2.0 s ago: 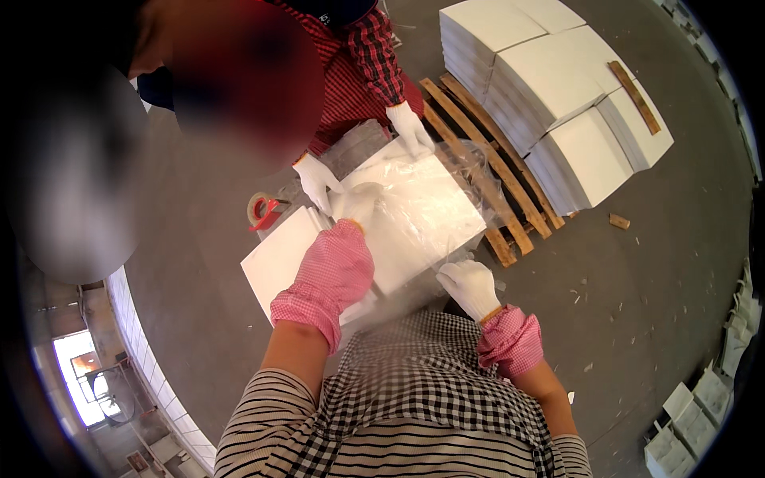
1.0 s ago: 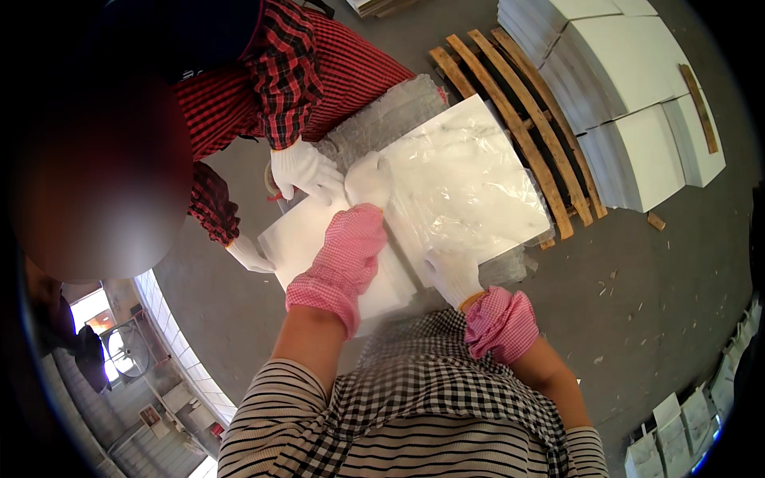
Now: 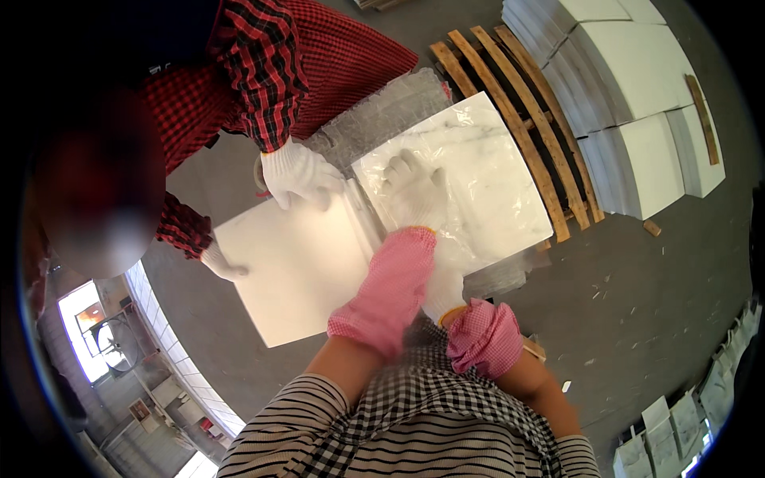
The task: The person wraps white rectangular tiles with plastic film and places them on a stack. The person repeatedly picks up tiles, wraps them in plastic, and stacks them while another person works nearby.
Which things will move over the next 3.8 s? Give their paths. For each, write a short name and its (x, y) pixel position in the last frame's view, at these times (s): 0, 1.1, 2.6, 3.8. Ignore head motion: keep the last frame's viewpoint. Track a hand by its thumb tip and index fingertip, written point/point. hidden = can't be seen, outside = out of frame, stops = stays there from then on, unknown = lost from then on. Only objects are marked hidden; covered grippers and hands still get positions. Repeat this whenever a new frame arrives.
left hand: (435, 172)/(408, 158) (435, 176)/(401, 154) (419, 181)/(386, 159) (325, 185)/(311, 166)
right hand: (418, 280)/(421, 267) (475, 131)/(482, 100) (536, 164)/(545, 145) (438, 362)/(445, 354)

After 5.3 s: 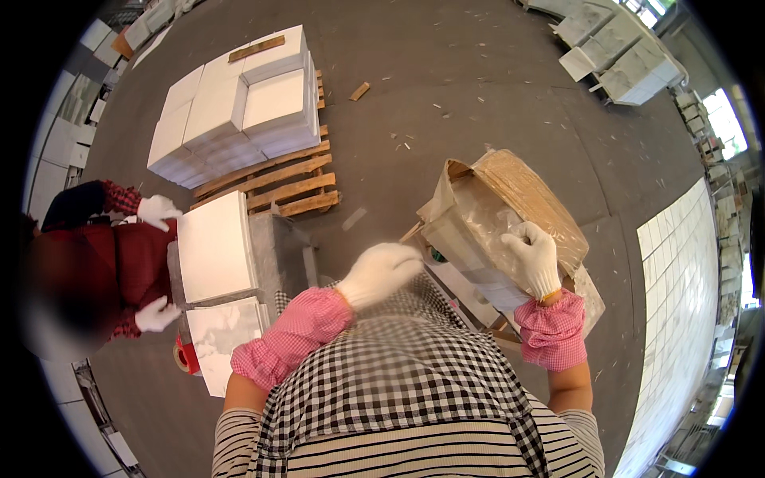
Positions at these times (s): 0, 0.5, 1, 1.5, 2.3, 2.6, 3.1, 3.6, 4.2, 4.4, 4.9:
clear plastic film sheet: (493, 227) (503, 229) (506, 233) (512, 227) (524, 239) (515, 232) (608, 240) (575, 212) (510, 111) (503, 39) (294, 147)
left hand: (418, 266)/(418, 262) (501, 245)/(498, 247) (493, 230)/(486, 228) (509, 243)/(503, 240) (512, 239)/(503, 235) (464, 194)/(459, 190) (476, 202)/(473, 197) (484, 178)/(482, 125) (479, 160)/(481, 154) (469, 156)/(474, 148) (300, 207)/(297, 214)
right hand: (506, 239)/(512, 243) (497, 255)/(494, 253) (521, 237)/(514, 232) (523, 239)/(514, 239) (544, 238)/(537, 237) (575, 244)/(571, 243) (640, 304)/(639, 304) (630, 250)/(624, 249) (597, 160)/(615, 111) (468, 160)/(411, 97) (333, 156)/(333, 154)

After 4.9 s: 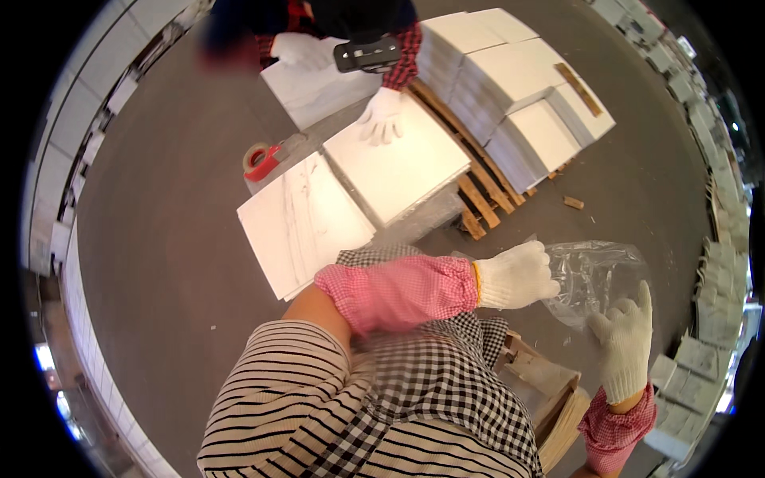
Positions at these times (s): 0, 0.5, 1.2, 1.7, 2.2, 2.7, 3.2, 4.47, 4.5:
clear plastic film sheet: (594, 281) (500, 265) (463, 254) (472, 238) (503, 233) (513, 112) (452, 123) (410, 158) (410, 159)
left hand: (541, 290)/(535, 289) (476, 245)/(470, 247) (428, 265)/(424, 269) (439, 260)/(435, 265) (456, 232)/(452, 237) (478, 93)/(476, 94) (418, 120)/(418, 116) (390, 146)/(363, 149) (389, 147)/(361, 148)
right hand: (599, 326)/(603, 329) (531, 276)/(530, 265) (495, 256)/(498, 252) (506, 241)/(510, 237) (527, 220)/(530, 220) (541, 132)/(543, 129) (472, 156)/(476, 155) (405, 194)/(403, 188) (405, 196)/(403, 191)

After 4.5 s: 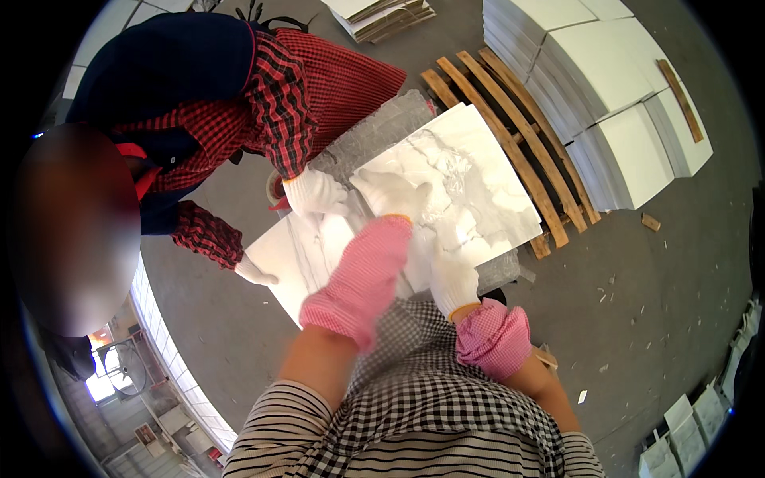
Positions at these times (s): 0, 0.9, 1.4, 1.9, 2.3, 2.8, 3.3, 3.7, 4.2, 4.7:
clear plastic film sheet: (448, 202) (461, 212) (445, 203) (451, 183) (440, 189) (445, 186) (449, 191) (461, 212) (469, 227) (474, 231)
left hand: (421, 182)/(383, 179) (409, 181)/(371, 176) (359, 197)/(341, 191) (407, 174)/(388, 157) (406, 173)/(383, 156) (406, 180)/(383, 164) (410, 182)/(387, 167) (412, 181)/(394, 170) stops
right hand: (433, 261)/(434, 247) (521, 207)/(542, 188) (405, 222)/(394, 210) (404, 232)/(396, 213) (478, 127)/(492, 124) (472, 114)/(479, 112) (490, 233)/(480, 217) (523, 219)/(530, 207) (509, 207)/(514, 214) (513, 201)/(519, 204)

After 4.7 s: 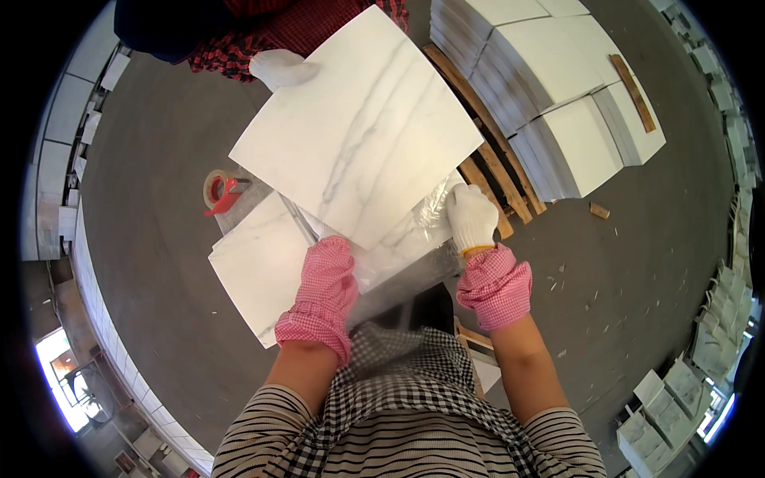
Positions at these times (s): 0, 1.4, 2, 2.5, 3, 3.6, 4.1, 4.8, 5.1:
clear plastic film sheet: hidden hidden hidden hidden outside outside outside (518, 386) (479, 377)
left hand: (348, 179)/(330, 166) (314, 197)/(302, 179) (309, 210)/(299, 199) (388, 261)/(382, 233) (470, 476)/(496, 477) outside (503, 466)/(503, 465) (449, 356)/(444, 357) (422, 346)/(417, 349)
right hand: (452, 195)/(459, 198) (480, 221)/(481, 222) (501, 319)/(512, 309) (489, 475)/(501, 469) outside outside outside (519, 442)/(524, 438) (511, 424)/(515, 420)

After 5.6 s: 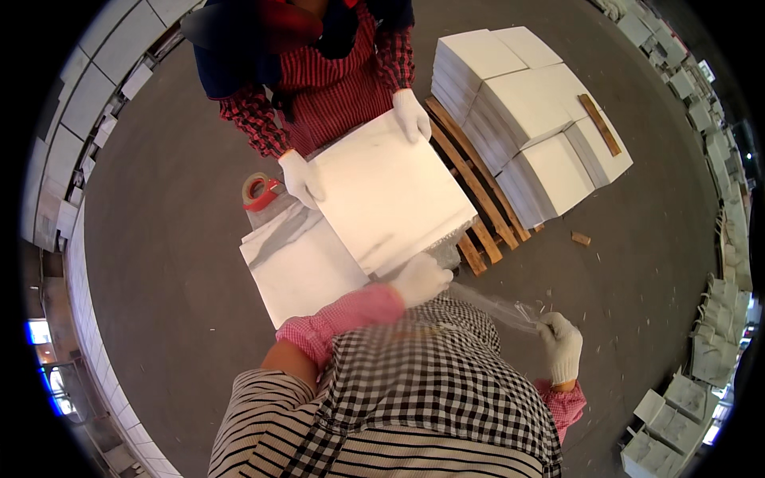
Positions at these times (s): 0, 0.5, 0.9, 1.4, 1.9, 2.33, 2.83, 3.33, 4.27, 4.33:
clear plastic film sheet: (500, 306) (511, 293) (506, 222) (469, 177) (423, 180) (418, 180) (416, 181) (412, 184) stops
left hand: (443, 282)/(438, 282) (459, 253)/(457, 257) (462, 184)/(466, 185) (399, 164)/(401, 164) (364, 171)/(363, 171) (351, 178)/(350, 176) (351, 172)/(351, 171) (381, 171)/(354, 165) (380, 176)/(367, 161) (380, 176)/(368, 161)
right hand: (543, 327)/(546, 324) (553, 320)/(556, 317) (534, 285)/(539, 280) (464, 244)/(467, 241) (435, 229)/(434, 227) (422, 231)/(420, 229) (402, 242)/(401, 241) (393, 245)/(394, 246) (436, 138)/(443, 138) (434, 132)/(435, 136)

